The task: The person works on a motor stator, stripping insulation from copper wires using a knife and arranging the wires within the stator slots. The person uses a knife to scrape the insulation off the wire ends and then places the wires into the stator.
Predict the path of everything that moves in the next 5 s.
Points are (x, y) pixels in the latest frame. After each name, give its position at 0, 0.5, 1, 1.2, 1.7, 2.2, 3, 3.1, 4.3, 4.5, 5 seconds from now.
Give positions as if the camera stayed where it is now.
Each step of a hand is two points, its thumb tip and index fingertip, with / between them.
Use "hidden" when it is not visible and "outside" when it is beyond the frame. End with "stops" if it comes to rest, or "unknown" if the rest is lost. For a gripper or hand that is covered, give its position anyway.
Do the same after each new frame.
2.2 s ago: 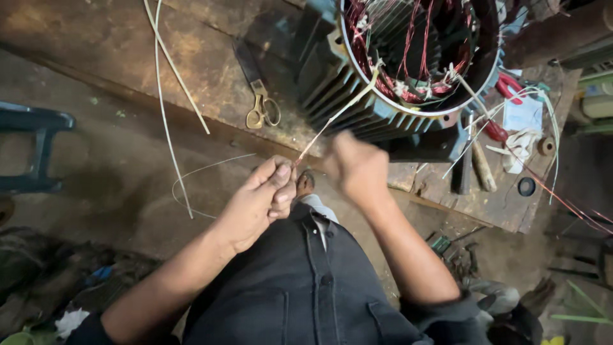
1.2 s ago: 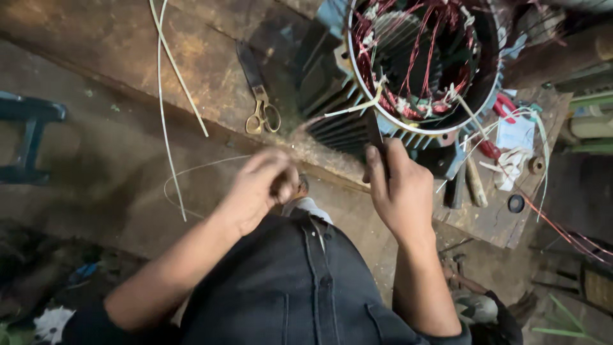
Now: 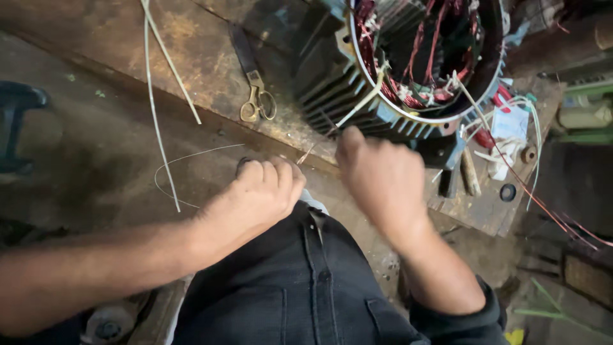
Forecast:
knife with dark handle: (333, 127) (399, 173) (451, 209) (503, 202) (521, 181) (456, 234) (427, 155) (446, 145) (434, 173) (429, 171) (474, 133)
long copper wire lead with short white sleeve: (514, 172) (514, 172) (514, 172) (522, 177) (567, 169) (512, 174) (463, 153) (471, 156) (484, 173) (479, 170) (466, 157)
left hand: (274, 184)/(273, 164) (241, 193)/(244, 174) (332, 212)/(324, 197) (464, 188)/(487, 172) (512, 158)/(522, 148) (493, 86)/(475, 80) (402, 179)/(416, 172) (404, 182)/(418, 174) (422, 200)/(430, 179) (419, 202)/(424, 183) (429, 190)/(431, 171)
right hand: (335, 160)/(345, 165) (340, 199)/(350, 195) (439, 203)/(443, 199) (480, 187)/(499, 176) (497, 162)/(505, 162) (456, 205)/(457, 193) (447, 171)/(455, 163) (445, 166)/(453, 166) (463, 183)/(458, 159) (458, 175)/(455, 151) (474, 161)/(482, 135)

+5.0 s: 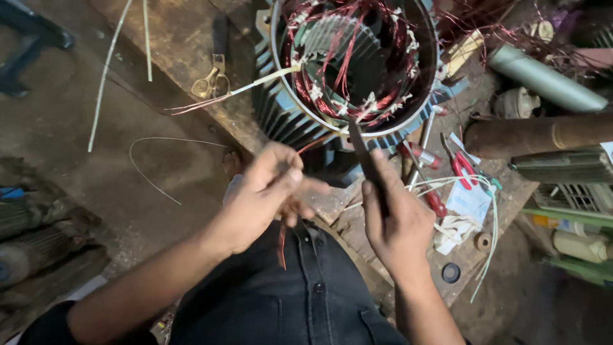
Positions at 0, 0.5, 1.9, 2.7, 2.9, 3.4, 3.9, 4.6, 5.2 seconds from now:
knife with dark handle: (365, 159) (345, 150) (305, 183) (345, 150) (346, 153) (322, 163) (302, 177) (330, 159) (326, 157)
long copper wire lead with short white sleeve: (303, 149) (306, 166) (309, 165) (309, 165) (310, 163) (317, 159) (308, 164) (307, 162) (310, 168)
left hand: (295, 196)/(307, 180) (277, 202)/(296, 180) (284, 192)/(290, 178) (279, 195)/(295, 180) (280, 196)/(291, 178) (288, 194)/(296, 177) (280, 191)/(288, 181) (277, 195)/(292, 182) (281, 192)/(294, 183)
right hand: (363, 191)/(369, 161) (347, 197)/(339, 160) (330, 202)/(327, 170) (347, 200)/(341, 164) (349, 189)/(348, 158) (347, 197)/(346, 164) (331, 207)/(324, 172) (344, 194)/(341, 160) (346, 189)/(342, 154)

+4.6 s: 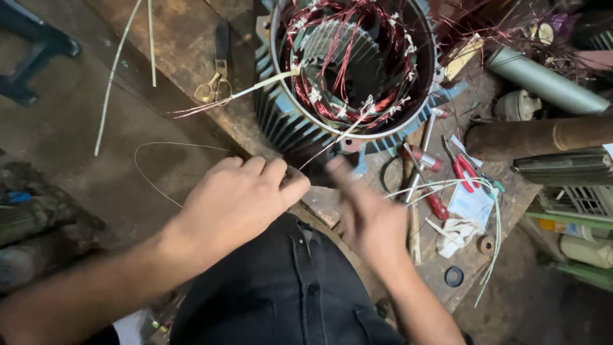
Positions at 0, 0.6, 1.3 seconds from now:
knife with dark handle: (329, 161) (325, 159) (359, 156)
long copper wire lead with short white sleeve: (306, 165) (309, 170) (307, 145)
left hand: (277, 197)/(291, 184) (281, 194)/(293, 185) (291, 191)/(304, 173)
right hand: (343, 196)/(339, 162) (345, 192)/(340, 156) (359, 200)/(359, 164)

